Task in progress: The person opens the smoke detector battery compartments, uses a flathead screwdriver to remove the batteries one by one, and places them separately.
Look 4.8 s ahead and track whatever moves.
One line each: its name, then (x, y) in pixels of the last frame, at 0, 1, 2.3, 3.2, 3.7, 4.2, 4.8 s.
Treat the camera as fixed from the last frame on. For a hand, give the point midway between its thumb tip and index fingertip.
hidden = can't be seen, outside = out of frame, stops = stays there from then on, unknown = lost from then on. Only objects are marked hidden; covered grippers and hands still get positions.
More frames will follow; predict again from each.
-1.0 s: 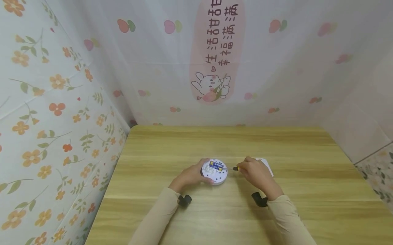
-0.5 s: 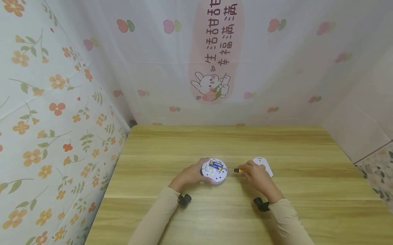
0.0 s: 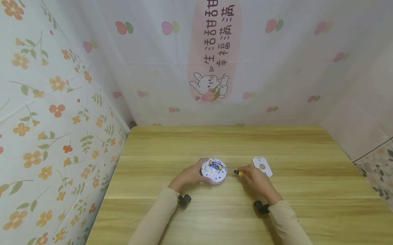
blue and yellow battery: (216, 163) (216, 163) (209, 166) (210, 172) (213, 173) (216, 173) (216, 173)

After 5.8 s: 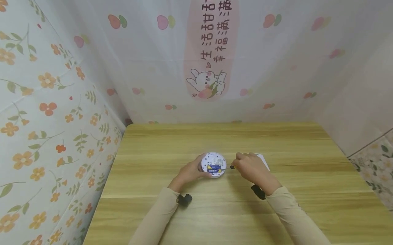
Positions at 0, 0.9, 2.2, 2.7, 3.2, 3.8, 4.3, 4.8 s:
yellow-handled screwdriver: (233, 167) (231, 169) (238, 173) (238, 174) (237, 175) (237, 175) (239, 172) (245, 167)
right hand: (238, 168) (238, 169) (240, 175) (240, 175) (240, 176) (239, 176) (243, 172) (247, 167)

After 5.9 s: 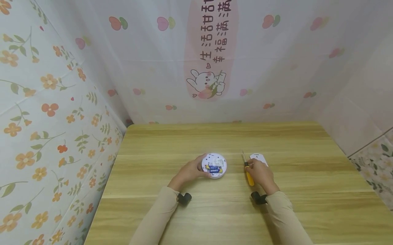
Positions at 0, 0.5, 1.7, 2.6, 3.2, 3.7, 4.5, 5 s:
blue and yellow battery: (215, 171) (215, 171) (215, 171) (216, 171) (225, 167) (239, 166) (255, 171) (258, 174)
right hand: (250, 167) (249, 166) (223, 170) (222, 172) (232, 168) (246, 167) (261, 173) (265, 176)

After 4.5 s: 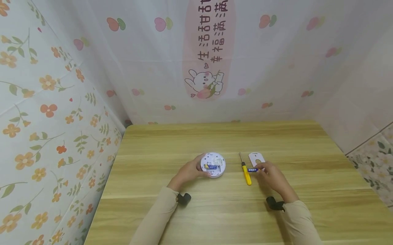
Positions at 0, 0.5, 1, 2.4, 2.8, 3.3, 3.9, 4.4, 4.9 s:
right hand: (260, 171) (263, 175) (264, 176) (264, 163) (258, 158) (243, 157) (226, 159) (216, 164) (211, 166)

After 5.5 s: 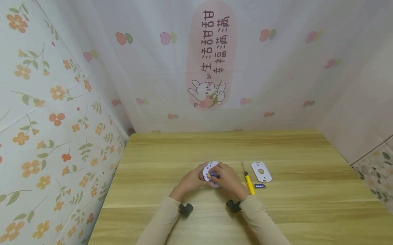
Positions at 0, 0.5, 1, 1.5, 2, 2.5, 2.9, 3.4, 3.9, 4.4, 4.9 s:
blue and yellow battery: (214, 176) (213, 176) (213, 176) (214, 174) (216, 172) (220, 172) (226, 172) (237, 174) (247, 177) (258, 181) (262, 186)
right hand: (212, 177) (211, 178) (211, 178) (212, 176) (213, 175) (218, 174) (224, 175) (235, 175) (246, 178) (256, 182) (263, 187)

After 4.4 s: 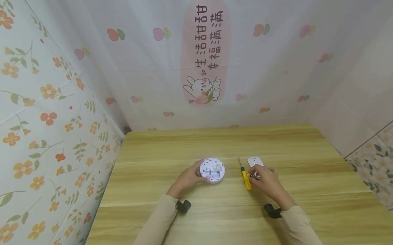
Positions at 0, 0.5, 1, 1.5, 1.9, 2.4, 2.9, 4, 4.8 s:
blue and yellow battery: (254, 176) (258, 181) (260, 185) (260, 186) (259, 186) (258, 182) stops
right hand: (252, 177) (259, 182) (260, 188) (260, 189) (260, 188) (268, 177) (267, 162) (258, 163) (256, 162)

